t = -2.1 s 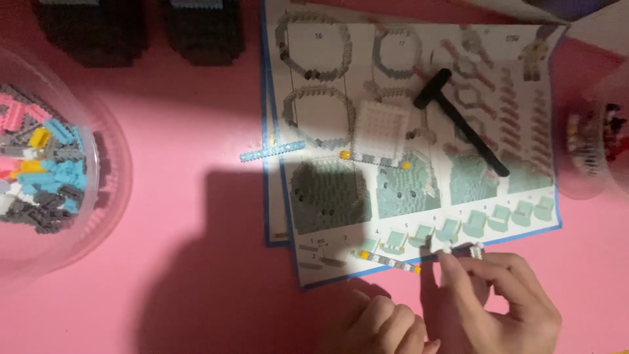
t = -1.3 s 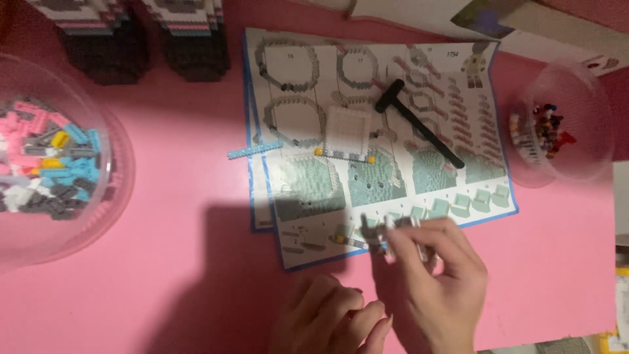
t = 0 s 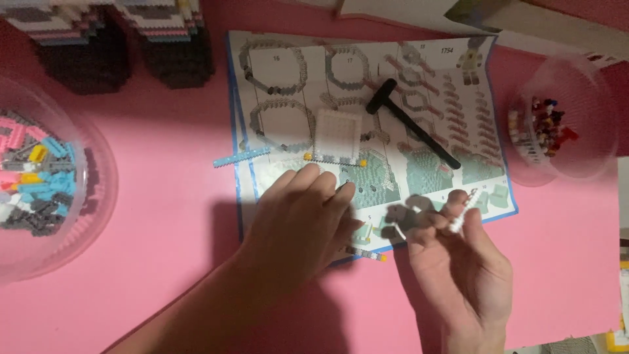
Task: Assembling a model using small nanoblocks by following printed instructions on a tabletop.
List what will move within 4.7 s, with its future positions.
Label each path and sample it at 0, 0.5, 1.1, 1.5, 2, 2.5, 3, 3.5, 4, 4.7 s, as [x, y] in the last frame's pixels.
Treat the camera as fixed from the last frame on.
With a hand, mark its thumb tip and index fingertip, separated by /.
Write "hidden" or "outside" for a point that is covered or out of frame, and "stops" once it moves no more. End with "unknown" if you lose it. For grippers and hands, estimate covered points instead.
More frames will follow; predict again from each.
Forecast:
long white nanoblock strip: hidden hidden [346, 209] [345, 207] [348, 207] [349, 206] [347, 203] [345, 205] [346, 203] [346, 191]
long white nanoblock strip: [465, 210] [455, 196] [369, 188] [367, 182] [361, 186] [359, 184] [370, 180] stops
long white nanoblock strip: [424, 254] [424, 254] [424, 254] [424, 254] [424, 254] [424, 254] [424, 254] [435, 246] [434, 244] [438, 238]
left hand: [355, 225]/[338, 209] [344, 225]/[333, 205] [351, 231]/[342, 187] [352, 228]/[345, 182] [351, 229]/[344, 184] [353, 224]/[340, 191] [350, 233]/[342, 186] [349, 223]/[330, 196] [347, 223]/[341, 182] [348, 213]/[342, 172]
right hand: [471, 212]/[460, 199] [456, 195]/[454, 202] [363, 198]/[366, 180] [366, 185]/[365, 176] [361, 187]/[359, 178] [359, 188]/[353, 182] [436, 195]/[434, 170] [424, 271]/[442, 223] [422, 263]/[442, 221] [425, 259]/[454, 212]

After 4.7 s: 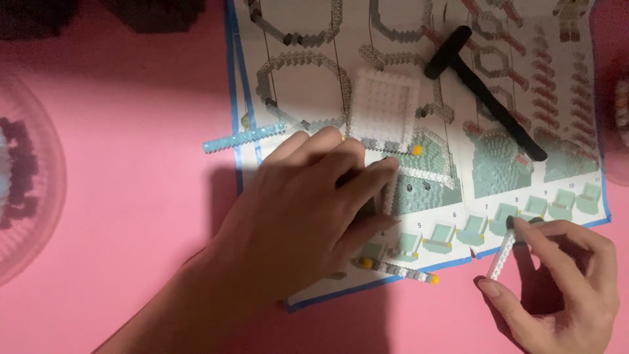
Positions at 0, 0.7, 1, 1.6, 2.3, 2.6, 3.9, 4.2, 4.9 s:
long white nanoblock strip: [390, 195] [393, 193] [392, 195] [390, 200] [391, 206] [391, 208] [390, 230] [390, 243] [389, 237]
long white nanoblock strip: [426, 176] [426, 176] [426, 176] [429, 182] [426, 184] [426, 183] [424, 196] [422, 208] [422, 214]
long white nanoblock strip: [502, 256] [503, 256] [503, 257] [485, 264] [449, 216] [446, 217] [467, 260] [449, 267] [452, 269]
left hand: [391, 224]/[388, 169] [395, 230]/[395, 158] [391, 219]/[401, 161] [393, 227]/[391, 181] [391, 225]/[396, 184] [394, 229]/[400, 183] [391, 231]/[412, 191] [408, 249]/[408, 206] [386, 233]/[412, 214]
right hand: [478, 279]/[524, 222] [480, 279]/[526, 226] [477, 282]/[524, 229] [449, 290]/[505, 231] [436, 246]/[460, 180] [434, 246]/[456, 183] [457, 230]/[450, 195] [441, 242]/[445, 203] [445, 249]/[454, 205]

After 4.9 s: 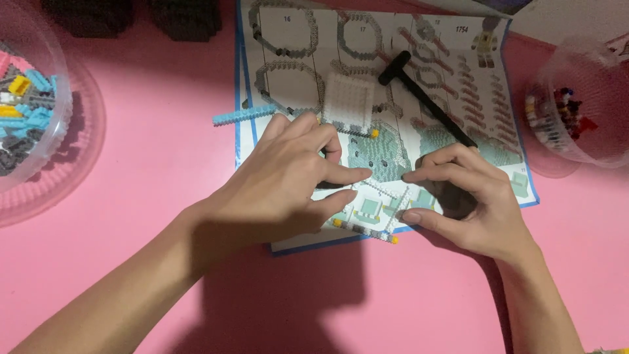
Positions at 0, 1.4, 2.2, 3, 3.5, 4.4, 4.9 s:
long white nanoblock strip: [354, 200] [349, 202] [351, 201] [352, 204] [351, 204] [354, 187] [357, 186]
long white nanoblock strip: [382, 189] [377, 185] [377, 186] [380, 189] [379, 189] [380, 168] [384, 168]
long white nanoblock strip: [398, 210] [391, 213] [392, 213] [394, 216] [393, 216] [397, 193] [396, 195]
left hand: [350, 192]/[372, 182] [355, 192]/[368, 183] [354, 194]/[366, 181] [356, 195]/[367, 186] [354, 193]/[366, 186] [358, 186]/[364, 165] [361, 191]/[368, 164]
right hand: [402, 216]/[406, 179] [396, 209]/[397, 189] [395, 211]/[394, 189] [398, 211]/[395, 189] [397, 212]/[395, 190] [393, 210]/[402, 172] [391, 207]/[402, 168]

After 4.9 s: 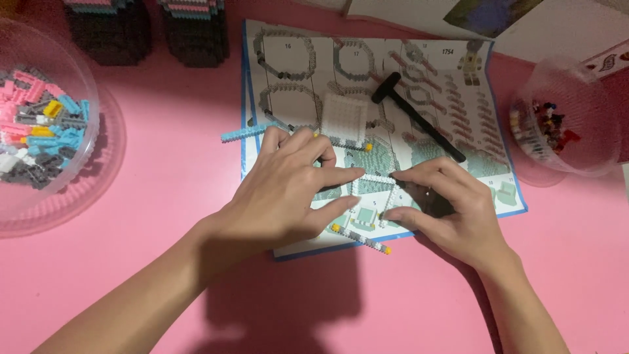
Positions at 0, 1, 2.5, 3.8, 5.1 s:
long white nanoblock strip: [353, 196] [350, 186] [350, 190] [364, 169] [365, 170]
long white nanoblock strip: [377, 179] [374, 169] [374, 171] [390, 191] [398, 199]
long white nanoblock strip: [389, 204] [473, 160] [415, 164] hidden hidden
left hand: [356, 200]/[362, 175] [352, 208]/[354, 170] [352, 209]/[361, 166] [355, 198]/[348, 177] [354, 204]/[363, 167]
right hand: [385, 215]/[394, 178] [480, 165]/[461, 158] [418, 176]/[431, 167] [411, 182]/[404, 184] [425, 182]/[417, 199]

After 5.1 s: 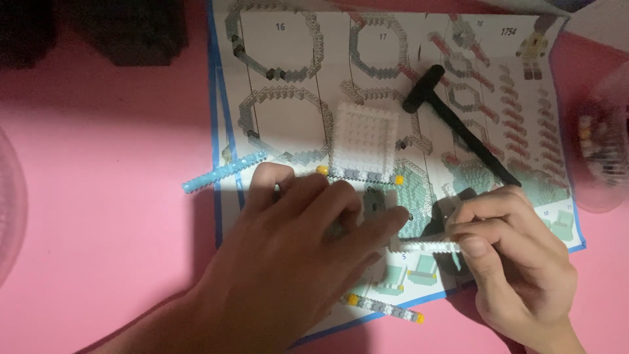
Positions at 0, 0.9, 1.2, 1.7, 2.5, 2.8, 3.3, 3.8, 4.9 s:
long white nanoblock strip: [391, 218] hidden hidden hidden [511, 207] [412, 203] hidden hidden hidden
long white nanoblock strip: [430, 247] [469, 321] [466, 324] [518, 274] [589, 206] [558, 219] [492, 213] [440, 218] [447, 215]
left hand: [373, 259]/[391, 220] [441, 339]/[434, 315] [448, 344]/[440, 323] [518, 276]/[492, 279] [505, 209]/[431, 267] [405, 209]/[399, 236] [402, 198]/[398, 234] [409, 202]/[404, 234] [398, 203]/[402, 230]
right hand: [472, 231]/[454, 246] [449, 318]/[448, 295] [473, 317]/[454, 305] [543, 267]/[501, 249] [619, 199]/[586, 216] [591, 212]/[564, 207] [499, 222]/[513, 206] [447, 220]/[457, 209] [452, 218]/[460, 211]

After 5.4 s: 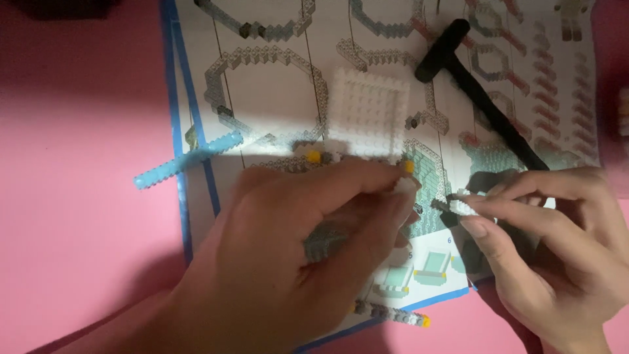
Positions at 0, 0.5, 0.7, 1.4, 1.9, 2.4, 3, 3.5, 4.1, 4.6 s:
long white nanoblock strip: [403, 186] [395, 172] [395, 169] [388, 166] [376, 169] [380, 203] [309, 203] [302, 202] [304, 205] [312, 208]
long white nanoblock strip: [464, 205] [502, 251] [506, 228] [447, 291] [452, 310] [487, 294] [490, 217] [457, 202] [447, 202] [499, 229]
left hand: [409, 194]/[408, 221] [398, 190]/[402, 205] [400, 188]/[404, 200] [390, 185]/[391, 200] [377, 178]/[400, 191] [392, 197]/[402, 181] [325, 200]/[350, 179] [318, 194]/[347, 178] [318, 197]/[349, 185] [327, 207]/[350, 191]
right hand: [470, 206]/[479, 201] [503, 248]/[508, 236] [511, 240]/[545, 212] [417, 307]/[421, 315] [419, 308]/[421, 322] [441, 326]/[461, 289] [444, 248]/[483, 220] [453, 250]/[440, 207] [455, 243]/[434, 208] [444, 248]/[494, 231]

